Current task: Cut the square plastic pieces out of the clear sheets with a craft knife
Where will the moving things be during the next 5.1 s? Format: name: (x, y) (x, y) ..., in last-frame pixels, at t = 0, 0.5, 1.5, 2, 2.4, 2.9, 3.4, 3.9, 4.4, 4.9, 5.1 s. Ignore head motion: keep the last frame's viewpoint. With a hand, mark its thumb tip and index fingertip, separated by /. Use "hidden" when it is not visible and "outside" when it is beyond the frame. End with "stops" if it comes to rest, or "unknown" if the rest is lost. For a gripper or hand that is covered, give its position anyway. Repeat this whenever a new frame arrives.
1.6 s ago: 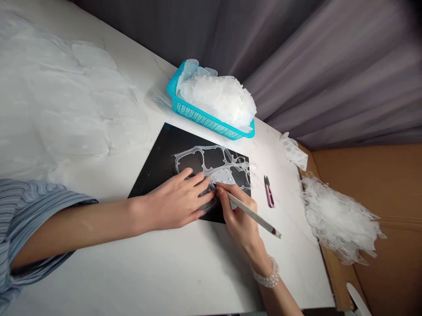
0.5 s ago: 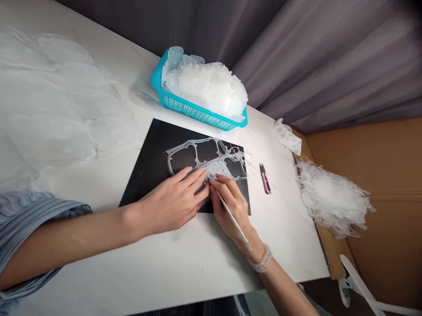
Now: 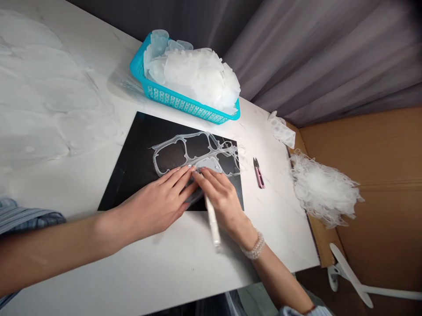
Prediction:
white craft knife: (212, 218) (310, 190) (251, 200) (268, 209) (263, 220) (263, 191) (312, 237) (306, 215) (294, 208) (305, 227) (310, 229)
clear plastic sheet with cut-out holes: (196, 155) (202, 163) (202, 160) (204, 157) (207, 157) (208, 158) (216, 155) stops
square translucent plastic piece: (209, 165) (257, 171) (203, 182) (203, 181) (205, 186) (223, 195) (228, 195) (230, 183) (225, 189) (225, 186) (229, 188)
left hand: (188, 200)/(198, 178) (203, 196)/(209, 182) (217, 182)/(211, 193) (220, 185)/(219, 185) (223, 186)/(214, 194) (241, 202)/(239, 203) (249, 191)/(250, 176) (236, 175)/(242, 171) (231, 174)/(239, 172) (226, 168)/(235, 167) (225, 170)/(235, 168)
right hand: (204, 184)/(190, 173) (290, 172)/(285, 166) (228, 177)/(244, 185) (228, 180)/(250, 188) (229, 185)/(251, 196) (248, 168)/(261, 179) (252, 192)/(285, 213) (253, 178)/(276, 194) (242, 179)/(266, 188) (252, 188)/(284, 204) (255, 192)/(291, 210)

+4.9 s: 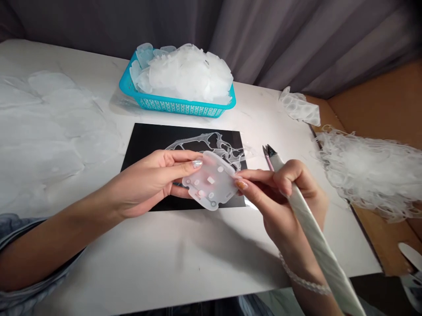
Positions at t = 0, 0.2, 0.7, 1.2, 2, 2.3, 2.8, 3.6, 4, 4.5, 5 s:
white craft knife: (309, 221) (312, 222) (308, 220) (294, 217) (307, 207) (305, 208) (305, 156) (262, 163) (246, 153) (219, 231) (263, 231)
clear plastic sheet with cut-out holes: (208, 145) (208, 145) (208, 145) (208, 145) (208, 145) (208, 145) (208, 145) (197, 156) (196, 157) (201, 160) (210, 162)
square translucent plastic piece: (211, 180) (214, 182) (214, 182) (214, 195) (222, 176) (220, 174) (252, 137) hidden hidden hidden hidden
square translucent plastic piece: (200, 195) (200, 195) (200, 195) (200, 195) (200, 195) (200, 195) (200, 195) (201, 185) (200, 183) (198, 182) (224, 189)
left hand: (208, 162)/(222, 159) (208, 163)/(222, 160) (210, 166)/(222, 164) (210, 187)/(218, 170) (206, 180)/(210, 164) (204, 175)/(207, 162) (182, 141)/(190, 142) (176, 149)/(181, 141) (165, 139)/(171, 142) (187, 154)/(187, 157) (181, 184)/(204, 182)
right hand: (240, 179)/(282, 194) (242, 183)/(289, 201) (242, 184)/(288, 197) (235, 181)/(268, 193) (242, 173)/(275, 175) (242, 173)/(274, 176) (259, 127)/(288, 133) (238, 150)/(257, 149) (231, 137)/(240, 140) (208, 207)/(204, 215) (246, 209)/(244, 219)

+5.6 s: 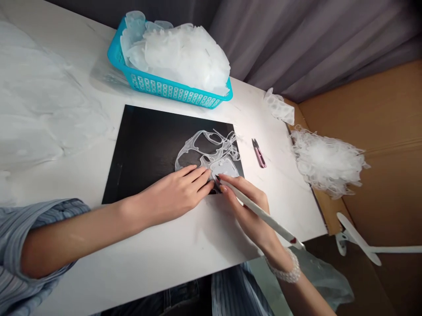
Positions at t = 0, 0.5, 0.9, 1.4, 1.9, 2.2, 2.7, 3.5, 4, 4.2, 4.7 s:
white craft knife: (256, 210) (252, 207) (250, 204) (260, 213) (251, 218) (225, 227) (267, 195) (298, 182) (297, 185) (296, 184) (315, 184)
clear plastic sheet with cut-out holes: (208, 156) (209, 155) (209, 155) (209, 155) (209, 155) (209, 155) (207, 157) (217, 142) stops
square translucent plastic piece: (224, 170) (223, 169) (223, 169) (223, 169) (223, 169) (224, 168) (226, 161) (248, 178) (237, 178) (236, 177) (226, 183)
left hand: (199, 189)/(212, 180) (199, 191)/(212, 181) (200, 191)/(212, 181) (198, 190)/(212, 180) (200, 191)/(211, 181) (199, 193)/(207, 182) (196, 192)/(211, 180) (219, 178)/(225, 182) (219, 176)/(216, 204) (221, 176)/(224, 199) (217, 168)/(220, 152)
right hand: (224, 185)/(217, 176) (222, 184)/(212, 177) (220, 182)/(212, 176) (224, 185)/(215, 185) (222, 186)/(212, 182) (216, 190)/(207, 177) (254, 171)/(245, 158) (284, 169)/(270, 158) (279, 172)/(271, 165) (280, 172)/(270, 164) (286, 187)/(270, 186)

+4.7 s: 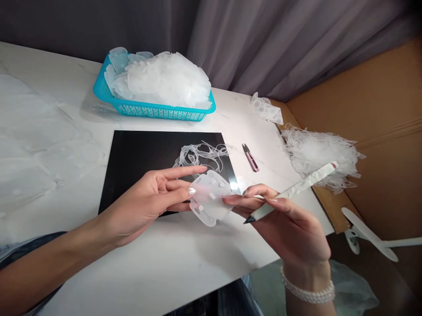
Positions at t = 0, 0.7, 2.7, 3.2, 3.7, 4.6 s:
white craft knife: (291, 191) (290, 192) (398, 82) (315, 121) (201, 134) (201, 118)
clear plastic sheet with cut-out holes: (198, 156) (198, 156) (357, 107) hidden hidden hidden
right hand: (268, 196)/(249, 197) (272, 206)/(282, 220) (363, 105)/(358, 107) (313, 129)/(319, 126) (194, 132)/(200, 150) (173, 122)/(180, 153)

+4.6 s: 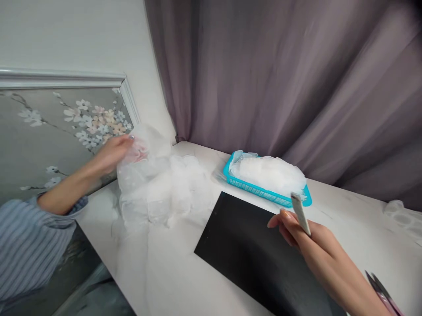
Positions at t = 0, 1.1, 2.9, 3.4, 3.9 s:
white craft knife: (301, 215) (319, 187) hidden hidden (291, 271)
clear plastic sheet of eight squares: (145, 171) (243, 227) (247, 241) stops
right hand: (280, 211)/(273, 232) (301, 220)/(318, 233) unknown

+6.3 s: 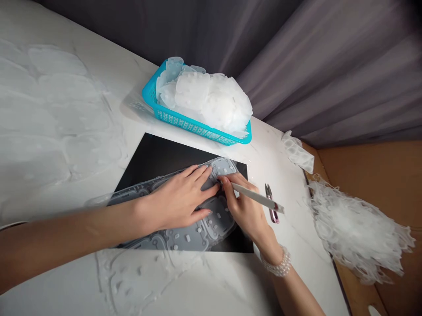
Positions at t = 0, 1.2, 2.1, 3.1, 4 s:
white craft knife: (252, 195) (335, 201) (238, 188) (274, 173) (278, 186)
clear plastic sheet of eight squares: (171, 228) (174, 227) (176, 238) stops
square translucent plastic piece: (223, 169) (274, 177) (211, 200) (208, 182) (208, 167)
left hand: (211, 209)/(218, 183) (208, 208)/(218, 182) (232, 201)/(233, 207) (210, 165)/(223, 167) (206, 165)/(217, 158)
right hand: (224, 179)/(216, 186) (310, 175)/(304, 173) (233, 191)/(232, 204) (238, 180)/(237, 187) (240, 182)/(234, 173)

